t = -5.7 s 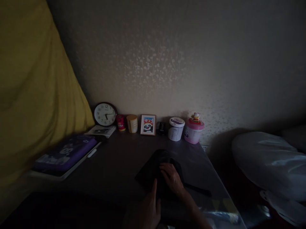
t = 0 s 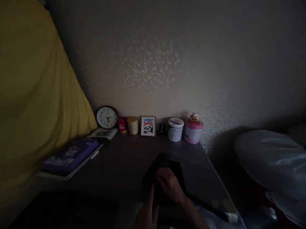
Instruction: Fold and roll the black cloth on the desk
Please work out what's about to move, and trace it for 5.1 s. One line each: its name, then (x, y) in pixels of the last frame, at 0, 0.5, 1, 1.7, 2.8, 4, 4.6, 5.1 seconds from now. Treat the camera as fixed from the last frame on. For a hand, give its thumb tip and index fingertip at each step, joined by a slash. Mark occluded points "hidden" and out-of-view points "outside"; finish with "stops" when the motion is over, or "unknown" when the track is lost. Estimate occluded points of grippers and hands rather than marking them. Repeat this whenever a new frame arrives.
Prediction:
left hand: (156, 205)/(154, 187) (155, 205)/(151, 187) (155, 204)/(151, 186) (155, 204)/(150, 187) (155, 207)/(148, 189) (155, 204)/(151, 187) stops
right hand: (158, 177)/(154, 175) (159, 164)/(156, 162) (180, 163)/(178, 161) (176, 175)/(176, 172) (152, 168)/(154, 162) (158, 160)/(155, 157) (180, 167)/(179, 165) (176, 173)/(176, 170)

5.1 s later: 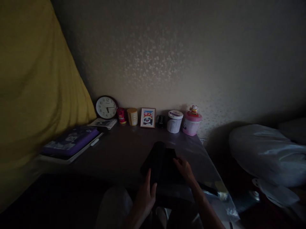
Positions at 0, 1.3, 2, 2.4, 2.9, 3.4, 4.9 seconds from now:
right hand: (175, 159)/(174, 157) (153, 156)/(153, 152) (157, 160)/(153, 158) (159, 152)/(155, 150) (179, 156)/(176, 155) (176, 158)/(174, 157) (170, 156)/(169, 156)

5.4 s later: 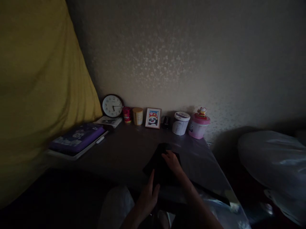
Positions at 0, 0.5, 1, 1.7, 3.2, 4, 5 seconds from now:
right hand: (163, 154)/(164, 151) (158, 160)/(155, 157) (163, 161)/(158, 159) (183, 158)/(180, 159) (163, 155)/(165, 149) (157, 161)/(154, 157) (175, 160)/(175, 156)

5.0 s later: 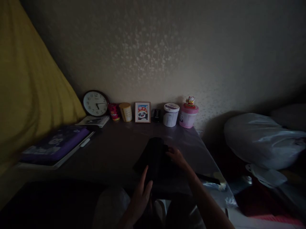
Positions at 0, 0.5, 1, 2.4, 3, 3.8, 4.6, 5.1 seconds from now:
black folding umbrella: (153, 160) (154, 159) (154, 159) (154, 159) (154, 161) (153, 161) (156, 161) (159, 164)
right hand: (167, 152)/(167, 148) (168, 155)/(167, 152) (171, 154)/(168, 152) (152, 152)/(163, 145) (151, 153)/(162, 145) (151, 153)/(162, 145) (154, 152)/(164, 146) (155, 153)/(165, 147)

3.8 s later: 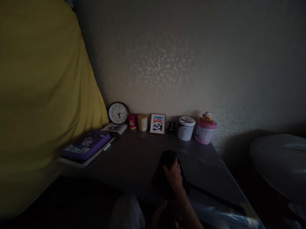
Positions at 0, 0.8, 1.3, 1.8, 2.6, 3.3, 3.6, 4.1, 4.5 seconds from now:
black folding umbrella: (168, 175) (170, 176) (174, 179) (179, 180) (178, 186) (179, 187) (180, 187) (181, 190) (182, 189)
right hand: (166, 166)/(176, 160) (168, 166)/(178, 161) (170, 167)/(180, 161) (174, 169)/(184, 166) (176, 173)/(180, 169) (178, 173)/(182, 171) (179, 175)/(181, 172) (178, 175)/(180, 173) (181, 176)/(182, 174)

